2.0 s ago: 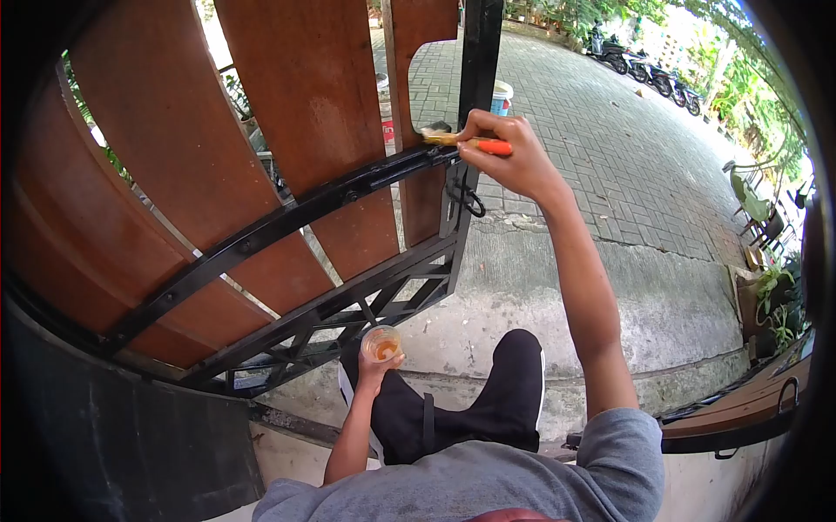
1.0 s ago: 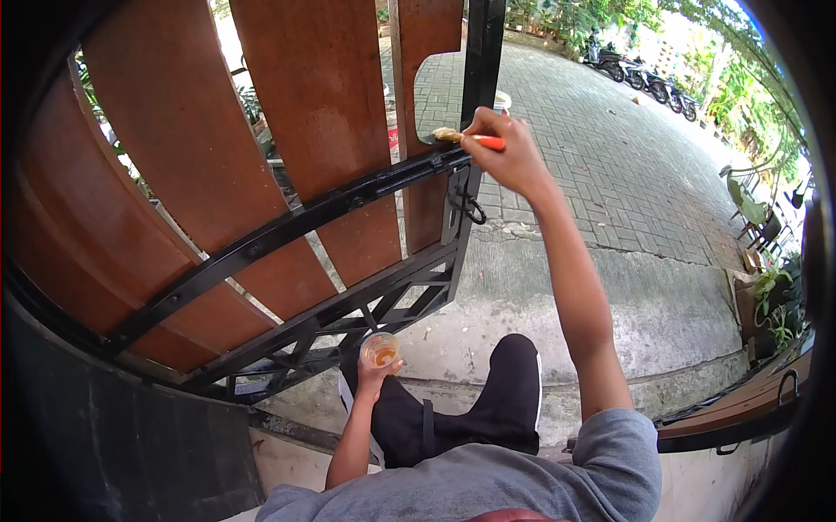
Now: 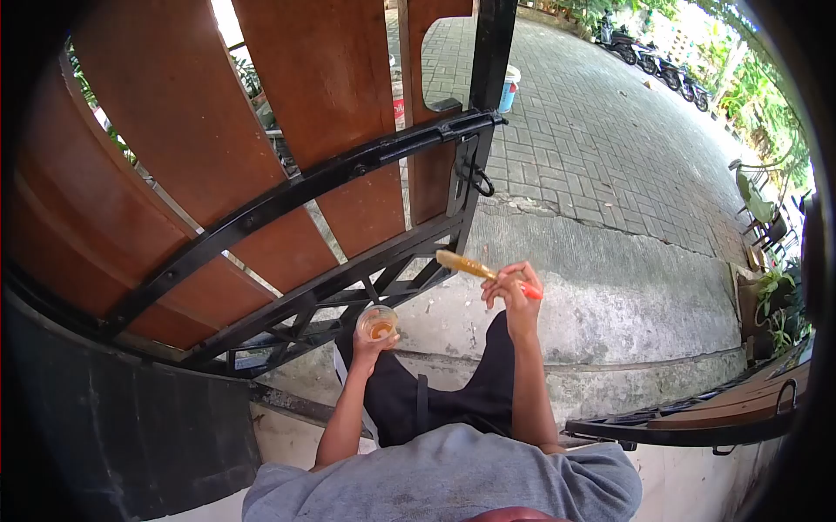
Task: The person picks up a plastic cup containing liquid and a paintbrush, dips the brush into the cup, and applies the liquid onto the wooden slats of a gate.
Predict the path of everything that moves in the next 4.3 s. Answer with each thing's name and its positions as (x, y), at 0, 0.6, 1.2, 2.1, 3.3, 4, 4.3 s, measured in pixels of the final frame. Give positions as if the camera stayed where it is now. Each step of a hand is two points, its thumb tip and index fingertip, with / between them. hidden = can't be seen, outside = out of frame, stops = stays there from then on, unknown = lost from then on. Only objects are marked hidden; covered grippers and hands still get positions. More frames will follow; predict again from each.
paintbrush with orange-tipped handle: (489, 274) (435, 258) (428, 233) (452, 208) (480, 229) (414, 322) (426, 310)
clear plastic cup of amber liquid: (379, 325) (378, 325) (377, 328) (376, 330) (374, 331) (406, 334) (398, 330)
black metal gate hasp: (465, 166) (465, 166) (492, 200) (543, 148) (445, 59) stops
left hand: (398, 339)/(380, 313) (399, 341)/(380, 313) (396, 345)/(378, 316) (396, 345)/(379, 318) (394, 345)/(374, 319) (424, 349)/(404, 312) (415, 344)/(392, 311)
right hand: (502, 274)/(503, 273) (456, 240)/(430, 216) (447, 235)/(480, 198) (472, 203)/(507, 146) (500, 227)/(493, 214) (412, 325)/(420, 321) (431, 300)/(438, 302)

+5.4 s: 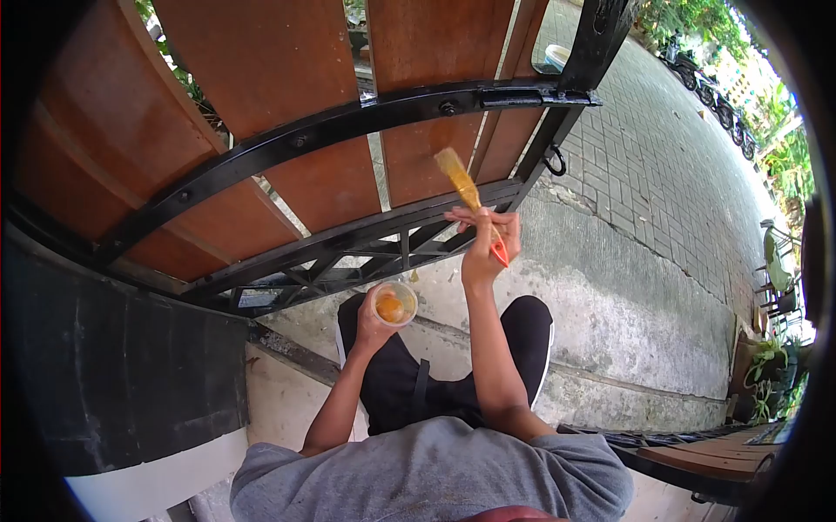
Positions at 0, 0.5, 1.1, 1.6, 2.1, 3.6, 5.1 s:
paintbrush with orange-tipped handle: (474, 204) (490, 175) (495, 170) (460, 185) (499, 167) (428, 212) (450, 199)
right hand: (486, 203)/(488, 214) (502, 182)/(504, 191) (503, 172)/(505, 184) (476, 190)/(476, 201) (512, 175)/(509, 184) (436, 212)/(438, 222) (462, 206)/(464, 214)

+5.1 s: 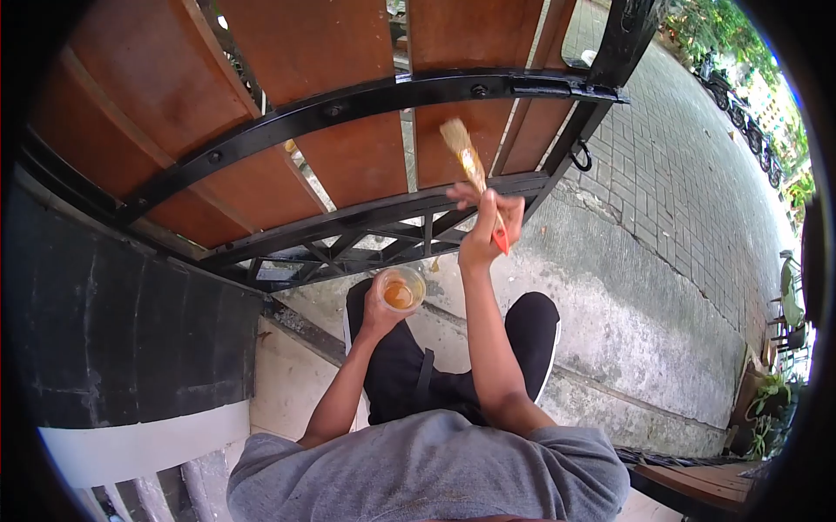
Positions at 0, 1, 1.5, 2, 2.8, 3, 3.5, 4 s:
paintbrush with orange-tipped handle: (478, 183) (489, 191) (495, 178) (503, 189) (508, 174) (510, 202) hidden hidden
clear plastic cup of amber liquid: (401, 291) (415, 288) (423, 294) (424, 292) (410, 305) (395, 308) (367, 303) (333, 323)
left hand: (417, 307)/(395, 272) (434, 303)/(414, 270) (440, 311)/(419, 276) (442, 308)/(423, 274) (426, 320)/(402, 285) (413, 324)/(386, 292) (392, 316)/(352, 284) (366, 332)/(320, 301)
right hand: (490, 191)/(491, 199) (498, 201)/(498, 212) (503, 187)/(503, 196) (511, 197)/(510, 207) (515, 181)/(509, 187) (517, 201)/(510, 206) (446, 214)/(443, 202) (361, 242)/(362, 229)

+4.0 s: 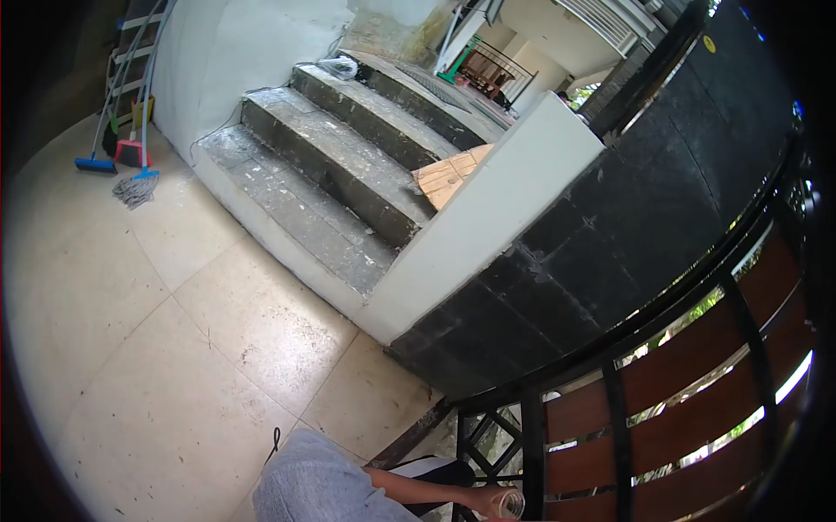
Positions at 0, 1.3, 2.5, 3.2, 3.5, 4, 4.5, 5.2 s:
clear plastic cup of amber liquid: (509, 504) outside outside outside outside outside stops
left hand: outside/(527, 499) outside outside outside outside outside stops

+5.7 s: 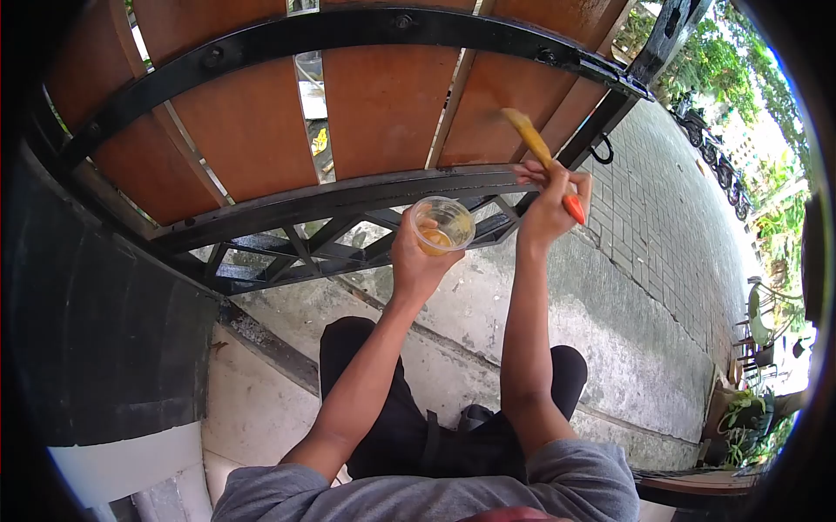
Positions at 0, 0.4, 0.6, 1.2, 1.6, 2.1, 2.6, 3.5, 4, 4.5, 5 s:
paintbrush with orange-tipped handle: (543, 157) (558, 155) (540, 189) (541, 167) (487, 162) (502, 164) (522, 175) (546, 164) (562, 162) (576, 147) (573, 123)
left hand: (461, 248)/(431, 211) (468, 246)/(439, 210) (468, 245)/(438, 208) (472, 250)/(441, 212) (462, 239)/(423, 206) (464, 240)/(427, 205) (467, 242)/(430, 208) (469, 242)/(431, 209) (475, 244)/(441, 211) stops
right hand: (560, 163)/(557, 172) (570, 155)/(568, 165) (550, 185)/(549, 195) (554, 167)/(553, 178) (488, 147)/(495, 166) (502, 148)/(508, 167) (527, 175)/(528, 187) (563, 170)/(560, 181) (572, 163)/(568, 177) (590, 152)/(588, 166) (581, 124)/(577, 139)

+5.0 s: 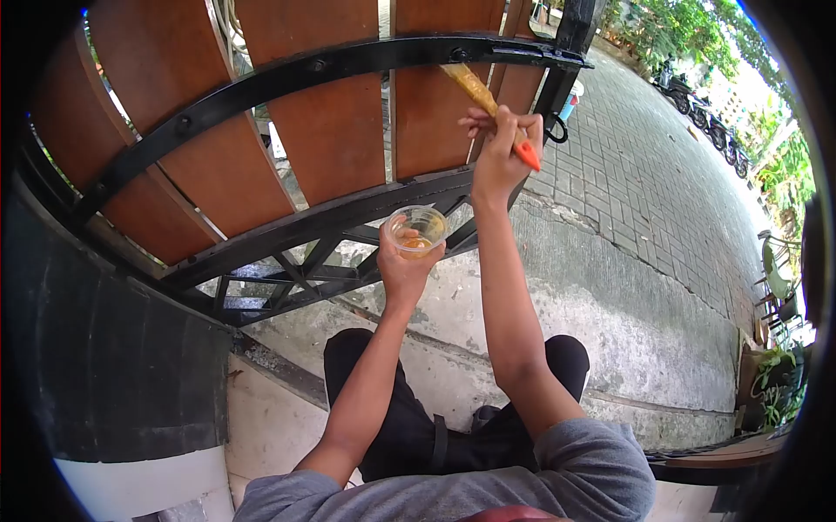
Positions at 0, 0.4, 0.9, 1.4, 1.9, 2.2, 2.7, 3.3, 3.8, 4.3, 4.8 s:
paintbrush with orange-tipped handle: (492, 111) (449, 180) (443, 212) (472, 180) (449, 195) (497, 174) (518, 170) (531, 163) (531, 166) (573, 203) (560, 228)
clear plastic cup of amber liquid: (417, 231) (370, 233) (376, 235) (381, 240) (386, 245) (384, 249) (393, 247) (402, 237) (428, 229) (463, 227) (508, 242)
left hand: (442, 247)/(406, 221) (402, 235)/(357, 222) (404, 241)/(361, 224) (414, 248)/(367, 227) (421, 253)/(373, 228) (422, 259)/(372, 233) (423, 261)/(379, 231) (429, 249)/(389, 223) (453, 243)/(416, 216) (481, 243)/(454, 206) (523, 257)/(502, 215)
right hand: (501, 110)/(501, 125) (453, 172)/(455, 185) (449, 207)/(452, 219) (483, 177)/(484, 189) (454, 189)/(459, 200) (503, 167)/(506, 181) (523, 165)/(528, 177) (535, 153)/(539, 167) (531, 159)/(534, 168) (584, 195)/(587, 204) (563, 225)/(570, 229)

